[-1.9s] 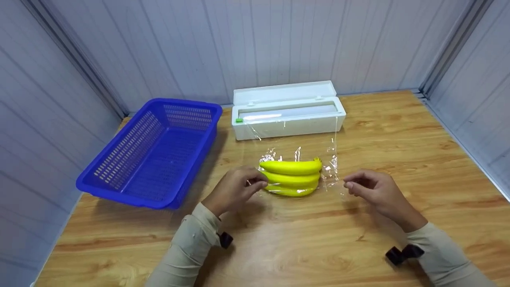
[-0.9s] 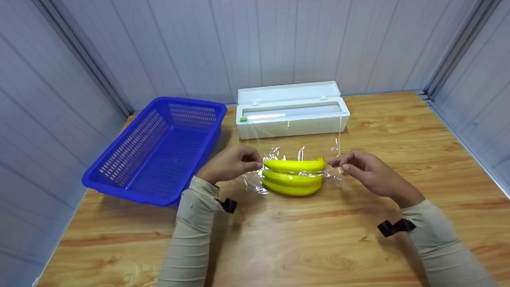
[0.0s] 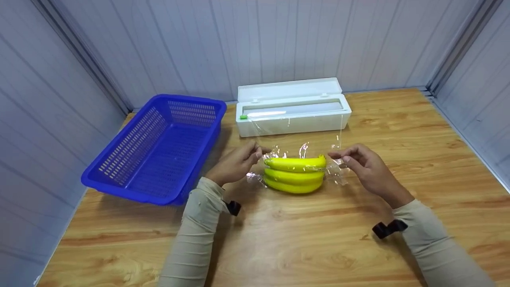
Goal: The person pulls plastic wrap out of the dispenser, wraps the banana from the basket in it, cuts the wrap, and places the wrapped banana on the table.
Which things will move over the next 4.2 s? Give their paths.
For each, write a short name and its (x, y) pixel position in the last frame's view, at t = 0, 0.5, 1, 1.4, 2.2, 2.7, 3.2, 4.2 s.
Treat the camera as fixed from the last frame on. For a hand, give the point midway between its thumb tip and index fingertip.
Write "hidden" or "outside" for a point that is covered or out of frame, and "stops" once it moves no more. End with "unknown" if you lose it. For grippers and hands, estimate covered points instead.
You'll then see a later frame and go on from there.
left hand: (258, 154) (257, 149) (264, 151) (269, 158) (266, 150) (265, 150) (267, 151) (272, 154)
right hand: (340, 155) (341, 154) (338, 155) (335, 158) (331, 150) (333, 150) (332, 150) (327, 156)

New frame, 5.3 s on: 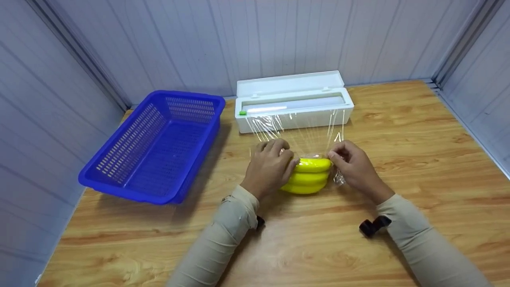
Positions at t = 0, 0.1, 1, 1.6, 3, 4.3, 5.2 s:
left hand: (291, 157) (292, 156) (309, 164) stops
right hand: (328, 152) (328, 152) (326, 151) (345, 146) unknown

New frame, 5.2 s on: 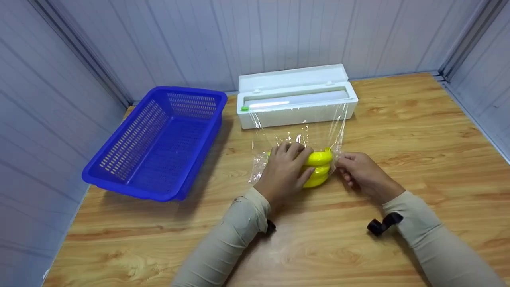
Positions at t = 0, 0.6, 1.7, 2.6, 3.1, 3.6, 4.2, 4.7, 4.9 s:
left hand: (311, 158) (311, 158) (311, 157) (290, 153) (267, 153) (264, 164) stops
right hand: (334, 166) (327, 159) (330, 150) (310, 162) stops

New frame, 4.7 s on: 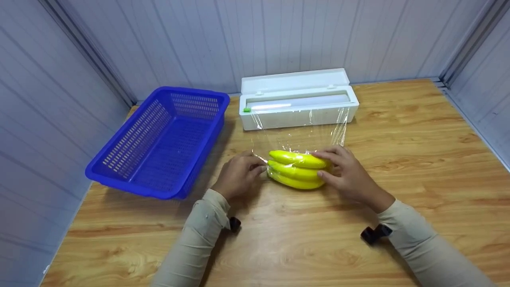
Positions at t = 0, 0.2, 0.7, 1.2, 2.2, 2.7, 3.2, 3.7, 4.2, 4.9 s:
left hand: (264, 166) (264, 164) (264, 163) (265, 168) (265, 169) (266, 167) (279, 167) (278, 165) (276, 161) (281, 167)

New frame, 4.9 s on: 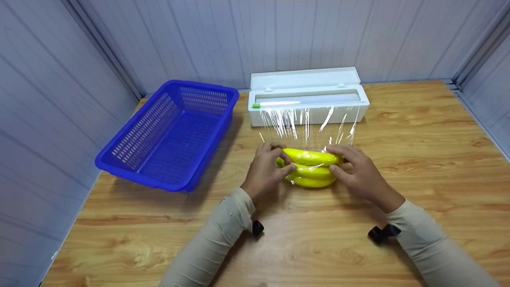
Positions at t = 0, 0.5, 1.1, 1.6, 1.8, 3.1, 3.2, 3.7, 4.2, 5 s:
left hand: (289, 164) (289, 162) (285, 156) (284, 155) (284, 153) (269, 126) (268, 126) (265, 118) stops
right hand: (326, 158) (325, 159) (325, 159) (325, 158) (325, 157) (322, 143) (321, 141) (316, 135) (312, 128) (300, 105)

